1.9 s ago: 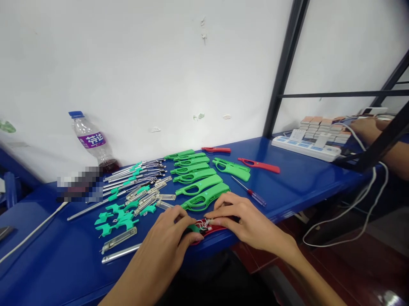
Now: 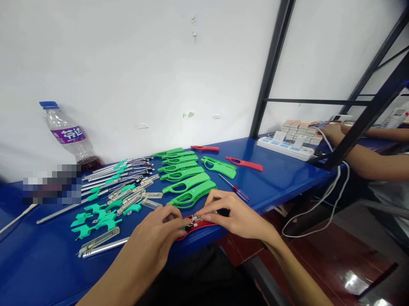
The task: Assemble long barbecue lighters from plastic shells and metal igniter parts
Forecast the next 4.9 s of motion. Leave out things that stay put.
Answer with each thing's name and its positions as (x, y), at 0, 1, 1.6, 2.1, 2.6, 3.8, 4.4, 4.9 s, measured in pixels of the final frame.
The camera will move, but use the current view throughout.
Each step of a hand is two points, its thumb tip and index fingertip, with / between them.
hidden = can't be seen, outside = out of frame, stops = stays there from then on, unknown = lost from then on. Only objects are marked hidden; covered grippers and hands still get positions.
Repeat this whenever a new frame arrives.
red lighter body with long metal nozzle: (187, 226) (185, 225) (170, 229) (167, 232) (173, 231) stops
red plastic shell half: (245, 163) (244, 162) (241, 167) (182, 226) (186, 225) stops
left hand: (178, 226)/(194, 224) (181, 227)/(192, 224) (139, 217)/(147, 206) (154, 231)/(162, 220) (156, 227)/(165, 228) (155, 227)/(166, 230) (155, 227)/(166, 230) (155, 225)/(163, 236)
right hand: (202, 218)/(193, 217) (247, 166)/(244, 159) (253, 174)/(249, 155) (198, 227)/(185, 209) (199, 227)/(187, 219) stops

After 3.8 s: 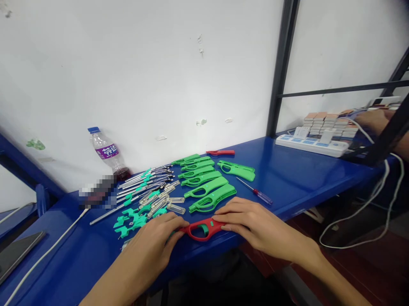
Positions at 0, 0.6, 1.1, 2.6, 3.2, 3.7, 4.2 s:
red lighter body with long metal nozzle: (198, 231) (197, 232) (197, 233) (205, 230) (216, 230) (221, 234) (219, 237)
red plastic shell half: (210, 227) (209, 227) (210, 228) (228, 226) (236, 225) (237, 227) (232, 230)
left hand: (181, 229)/(191, 232) (181, 229)/(191, 232) (181, 227)/(188, 238) (188, 227)/(198, 212) (195, 226)/(205, 220) (198, 231)/(207, 233) (196, 246)/(219, 222)
right hand: (223, 229)/(210, 224) (222, 229)/(209, 224) (220, 228)/(211, 224) (223, 237)/(218, 226) (231, 240)/(222, 222) (232, 250)/(222, 227) (230, 245)/(221, 223)

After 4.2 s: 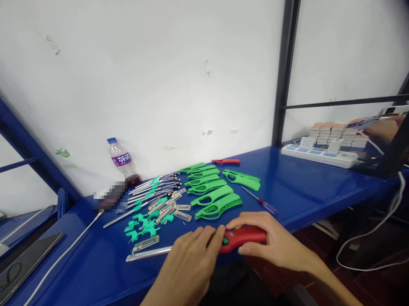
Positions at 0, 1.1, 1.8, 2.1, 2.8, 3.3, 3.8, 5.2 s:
red lighter body with long metal nozzle: (225, 241) (194, 232) (187, 238) stops
red plastic shell half: (238, 237) (203, 228) (198, 235) stops
small screwdriver with purple and red handle: (260, 201) (260, 201) (259, 197) (259, 198) (266, 191) (259, 194) (255, 203) (259, 188)
left hand: (203, 251)/(225, 229) (193, 236)/(199, 222) (176, 219)/(183, 221) (180, 219)/(185, 224) (178, 212)/(179, 215) (193, 213)/(197, 213) (199, 218)/(200, 221) (206, 219)/(215, 221)
right hand: (235, 252)/(227, 230) (237, 213)/(234, 216) (256, 201)/(253, 202) (259, 200)/(254, 202) (273, 192)/(260, 192) (272, 200)/(258, 191) (260, 201)/(250, 196) (259, 178)/(253, 199)

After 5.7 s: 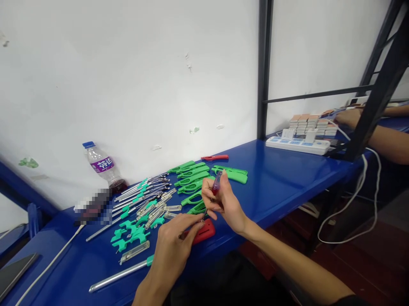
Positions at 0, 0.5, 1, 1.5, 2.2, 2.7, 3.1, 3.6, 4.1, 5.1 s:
red lighter body with long metal nozzle: (194, 236) (195, 237) (195, 235) (190, 235) (181, 243) (181, 241) stops
small screwdriver with purple and red handle: (214, 192) (216, 194) (213, 197) (214, 201) (207, 206) (207, 203) stops
right hand: (224, 171)/(212, 200) (227, 174)/(213, 202) (222, 179)/(209, 206) (221, 183)/(211, 211) (203, 196)/(213, 223) (203, 193)/(213, 220) (203, 190)/(213, 218) (206, 187)/(215, 216) (205, 186)/(215, 214) (204, 185)/(213, 213)

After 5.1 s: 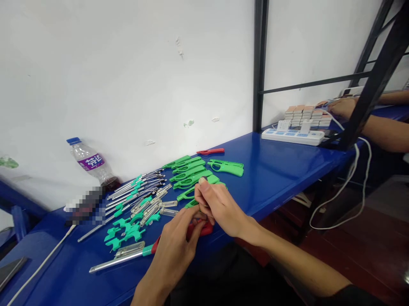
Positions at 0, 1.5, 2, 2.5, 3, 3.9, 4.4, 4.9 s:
small screwdriver with purple and red handle: (203, 196) (201, 191) (200, 195) (199, 197) (194, 203) (195, 197) (194, 203) (195, 200)
left hand: (201, 220)/(206, 209) (194, 216)/(203, 219) (197, 218)/(204, 216) (200, 218)/(207, 212) (198, 218)/(206, 222) (196, 216)/(202, 218) (197, 220)/(201, 222) (198, 220)/(202, 224)
right hand: (198, 180)/(208, 208) (197, 187)/(206, 210) (186, 197)/(201, 214) (187, 202)/(186, 204) (199, 199)/(187, 186) (197, 196)/(187, 182) (198, 199)/(184, 192) (202, 195)/(187, 185)

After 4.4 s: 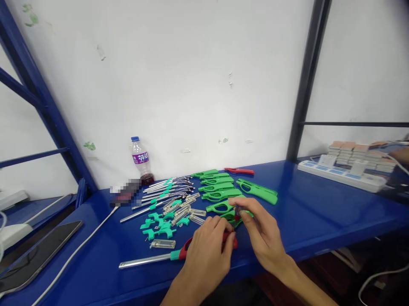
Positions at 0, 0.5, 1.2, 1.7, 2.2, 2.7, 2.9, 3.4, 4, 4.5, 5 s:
small screwdriver with purple and red handle: (236, 215) (237, 213) (237, 211) (237, 207) (238, 205) (240, 211) (244, 214) (244, 210) (248, 210) stops
left hand: (228, 233)/(232, 238) (229, 234)/(233, 239) (228, 232)/(233, 235) (229, 227)/(235, 233) (229, 227)/(233, 226) (231, 228)/(232, 229) (232, 229)/(232, 233) (230, 228)/(233, 234) (228, 228)/(230, 231) (229, 228)/(232, 233) (228, 229)/(234, 236)
right hand: (239, 213)/(228, 201) (244, 210)/(232, 197) (239, 204)/(229, 198) (240, 202)/(232, 192) (233, 202)/(228, 189) (232, 214)/(230, 198) (243, 209)/(228, 201) (246, 207)/(228, 200) (236, 209)/(229, 201) (236, 207)/(230, 200) (248, 204)/(233, 193)

